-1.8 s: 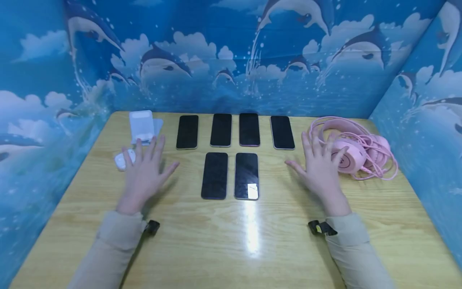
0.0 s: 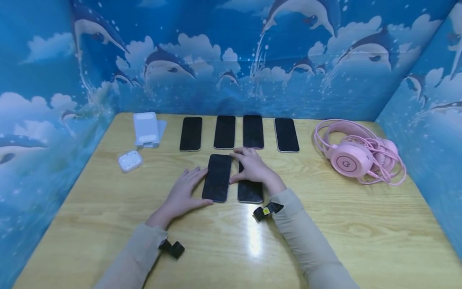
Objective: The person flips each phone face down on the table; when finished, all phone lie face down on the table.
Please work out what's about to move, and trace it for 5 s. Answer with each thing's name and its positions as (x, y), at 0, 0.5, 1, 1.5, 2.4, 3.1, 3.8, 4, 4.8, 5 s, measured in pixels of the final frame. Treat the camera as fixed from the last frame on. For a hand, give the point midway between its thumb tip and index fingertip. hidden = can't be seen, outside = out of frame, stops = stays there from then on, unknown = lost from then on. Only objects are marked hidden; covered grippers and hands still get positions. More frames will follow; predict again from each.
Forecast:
right hand: (228, 167) (228, 169) (232, 171) (229, 173) (222, 160) (214, 159) (215, 161) (215, 166) (217, 168) (219, 166)

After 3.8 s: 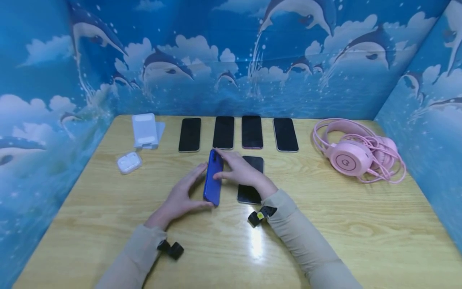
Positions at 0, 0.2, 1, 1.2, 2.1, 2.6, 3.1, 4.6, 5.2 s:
right hand: (213, 161) (214, 166) (216, 168) (218, 166) (262, 163) (261, 164) (263, 164) (251, 160) (253, 159)

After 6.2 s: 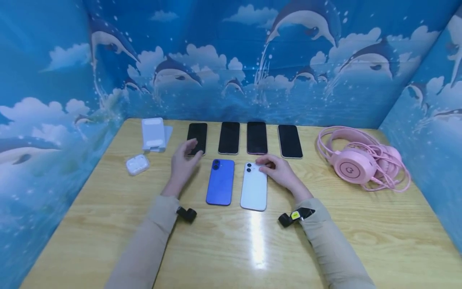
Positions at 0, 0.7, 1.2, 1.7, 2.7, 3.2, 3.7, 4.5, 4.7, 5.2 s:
pale green phone: (197, 138) (197, 138) (195, 139) (197, 139) (186, 135) (190, 134) (194, 136) stops
left hand: (201, 147) (188, 143) (189, 145) (189, 146) (182, 137) (182, 141) (184, 143) (185, 140) (191, 139) (215, 145)
right hand: (258, 164) (232, 156) (203, 153) (202, 149) (190, 145) (198, 147) (202, 147) (213, 138) (231, 143) (237, 147)

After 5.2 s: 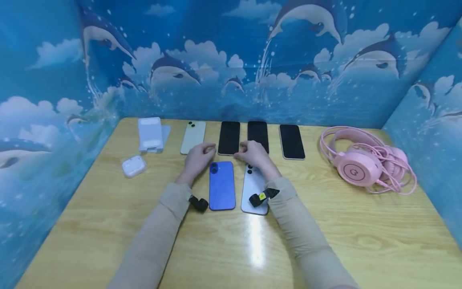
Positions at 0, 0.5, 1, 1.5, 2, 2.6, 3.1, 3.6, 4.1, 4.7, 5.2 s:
lavender-white phone: (229, 138) (228, 138) (226, 136) (221, 133) (214, 135) (221, 136) stops
left hand: (214, 145) (219, 148) (217, 147) (216, 148) (209, 141) (211, 145) (212, 147) (213, 145) (243, 139) (247, 145) (247, 145)
right hand: (237, 147) (237, 147) (234, 143) (224, 142) (222, 149) (229, 151) (231, 152) (240, 144) (264, 147) stops

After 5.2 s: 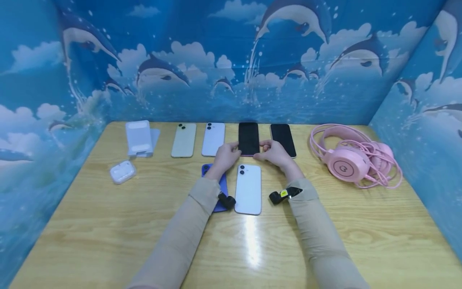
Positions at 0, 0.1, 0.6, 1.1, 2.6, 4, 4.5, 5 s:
left hand: (239, 145) (238, 145) (240, 146) (245, 140) (238, 148) (238, 145) (270, 140) (278, 146)
right hand: (256, 150) (256, 150) (254, 147) (251, 143) (253, 145) (292, 145) stops

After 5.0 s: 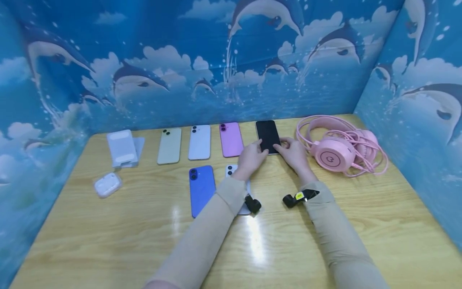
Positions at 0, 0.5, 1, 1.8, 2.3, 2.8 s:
pale blue-white phone: (269, 136) (268, 137) (267, 132) (255, 134) (259, 134) (262, 136)
left hand: (264, 143) (262, 146) (263, 144) (252, 136) (252, 138) (256, 144)
right hand: (277, 141) (277, 142) (275, 135) (264, 148) (265, 149) (268, 147)

